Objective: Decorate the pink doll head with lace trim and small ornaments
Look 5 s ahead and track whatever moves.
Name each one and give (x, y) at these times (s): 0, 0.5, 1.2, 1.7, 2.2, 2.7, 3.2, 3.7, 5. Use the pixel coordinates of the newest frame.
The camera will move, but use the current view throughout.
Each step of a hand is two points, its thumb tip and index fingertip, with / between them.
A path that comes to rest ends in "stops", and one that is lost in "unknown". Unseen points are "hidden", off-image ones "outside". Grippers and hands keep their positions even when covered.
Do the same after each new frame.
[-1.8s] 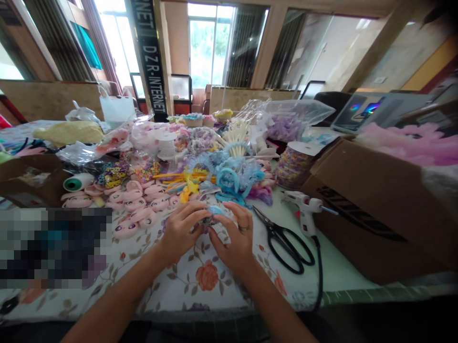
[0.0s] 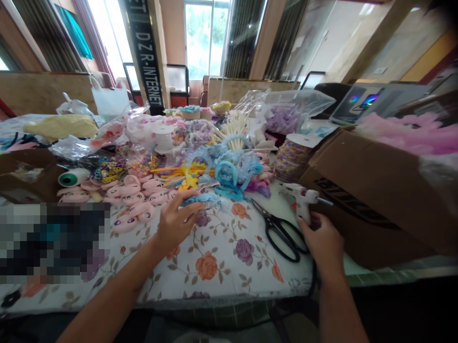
pink doll head with blue lace trim: (205, 200) (201, 198) (200, 198) (201, 200) (200, 200) (201, 199) (200, 199) (201, 198) (194, 212)
white hot glue gun: (302, 198) (307, 198) (252, 235) (247, 229) (247, 228) (247, 228) (245, 232) (256, 243) (309, 205)
left hand: (197, 208)/(204, 207) (194, 206)/(201, 205) (194, 205)/(202, 204) (193, 206)/(202, 207) (194, 207)/(201, 208) (194, 207)/(201, 207) (195, 206)/(201, 206) (195, 203)/(198, 202) (187, 215)/(182, 200)
right hand: (299, 217)/(308, 213) (298, 207)/(300, 214) (236, 245)/(231, 250) (231, 243)/(232, 253) (232, 241)/(233, 256) (232, 242)/(234, 259) (231, 243)/(233, 253) (247, 253)/(247, 257) (219, 203)/(218, 200)

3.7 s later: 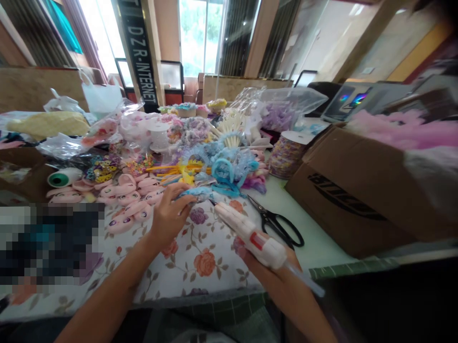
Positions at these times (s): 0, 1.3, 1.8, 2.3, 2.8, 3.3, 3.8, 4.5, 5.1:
pink doll head with blue lace trim: (198, 195) (191, 209) (193, 227) (194, 226) (194, 224) (195, 223) (193, 222) (199, 212) (200, 211)
white hot glue gun: (253, 238) (303, 199) stops
left hand: (192, 200)/(195, 199) (184, 212)/(179, 198) (193, 230)/(192, 220) (192, 228)/(200, 196) (191, 226)/(203, 192) (191, 223)/(202, 193) (191, 223)/(200, 200) (198, 215)/(197, 208) (196, 215)/(205, 207)
right hand: (244, 248)/(244, 253) (216, 200)/(214, 197) (214, 190)/(218, 194) (206, 191)/(211, 191) (204, 192)/(206, 191) (201, 191)/(204, 190) (194, 193)/(189, 190) (223, 186)/(220, 187) (212, 201)/(208, 201)

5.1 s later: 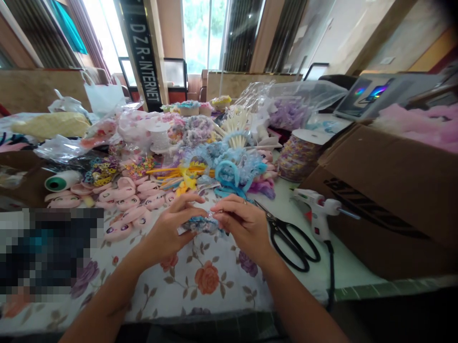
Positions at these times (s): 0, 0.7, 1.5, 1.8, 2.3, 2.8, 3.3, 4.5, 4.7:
left hand: (197, 226)/(208, 218) (197, 226)/(206, 214) (201, 225)/(204, 210) (198, 224)/(202, 204) (197, 224)/(200, 204) (196, 221)/(199, 202) (198, 221)/(205, 205) (194, 220)/(200, 199) (194, 219)/(198, 197)
right hand: (215, 213)/(210, 213) (209, 214)/(203, 215) (208, 214)/(201, 214) (208, 209)/(203, 209) (208, 206)/(203, 205) (208, 203)/(206, 205) (206, 204)/(205, 200) (211, 199)/(211, 198) (214, 198)/(214, 202)

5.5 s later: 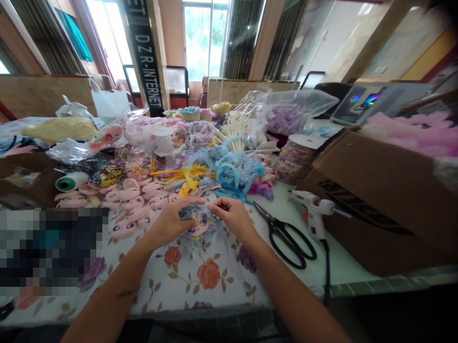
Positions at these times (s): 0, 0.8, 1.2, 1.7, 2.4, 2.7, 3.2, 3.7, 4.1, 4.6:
left hand: (197, 220)/(204, 203) (197, 223)/(207, 201) (197, 222)/(204, 201) (199, 223)/(208, 201) (197, 221)/(204, 204) (196, 219)/(201, 199) (197, 221)/(202, 203) (198, 221)/(201, 192) (198, 223)/(205, 200) (200, 225)/(207, 202)
right hand: (208, 204)/(215, 211) (205, 205)/(205, 208) (205, 207)/(207, 212) (203, 206)/(204, 210) (207, 204)/(207, 204) (212, 202)/(212, 206) (210, 203)/(214, 209) (215, 201)/(214, 206) (209, 202)/(214, 206) (207, 205)/(213, 211)

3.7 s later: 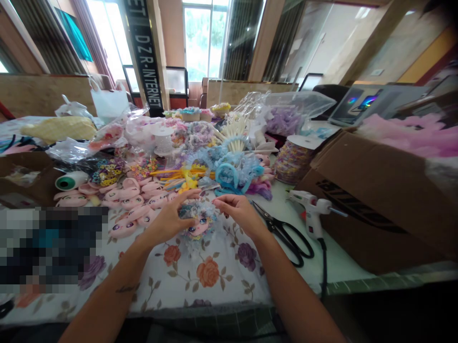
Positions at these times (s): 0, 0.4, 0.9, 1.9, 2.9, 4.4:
pink doll head with blue lace trim: (198, 221) (199, 224) (200, 226) (196, 201) (196, 210) (195, 207)
left hand: (198, 220)/(201, 191) (198, 221)/(205, 199) (200, 223)/(207, 201) (194, 202)/(183, 183) (201, 218)/(197, 194) (201, 213)/(195, 189)
right hand: (214, 200)/(214, 205) (208, 201)/(213, 205) (206, 204)/(212, 210) (201, 207)/(204, 200) (210, 204)/(211, 209) (214, 198)/(214, 198)

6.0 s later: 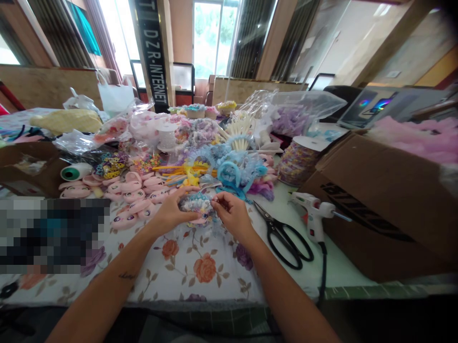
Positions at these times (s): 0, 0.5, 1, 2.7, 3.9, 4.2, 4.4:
pink doll head with blue lace trim: (198, 208) (197, 207) (196, 204) (191, 197) (192, 205) (191, 199) (188, 192)
black scissors: (281, 232) (281, 232) (281, 232) (281, 232) (281, 232) (270, 240) (248, 245)
left hand: (202, 214)/(200, 190) (202, 212)/(199, 189) (198, 205)/(192, 183) (192, 197)/(185, 177) (192, 199)/(192, 182) (191, 198)/(188, 178) (194, 199)/(185, 177)
right hand: (212, 201)/(213, 204) (211, 200)/(213, 201) (216, 196)/(215, 201) (214, 200)/(213, 204) (279, 233)/(285, 236) (257, 244)/(266, 236) (232, 247)/(244, 247)

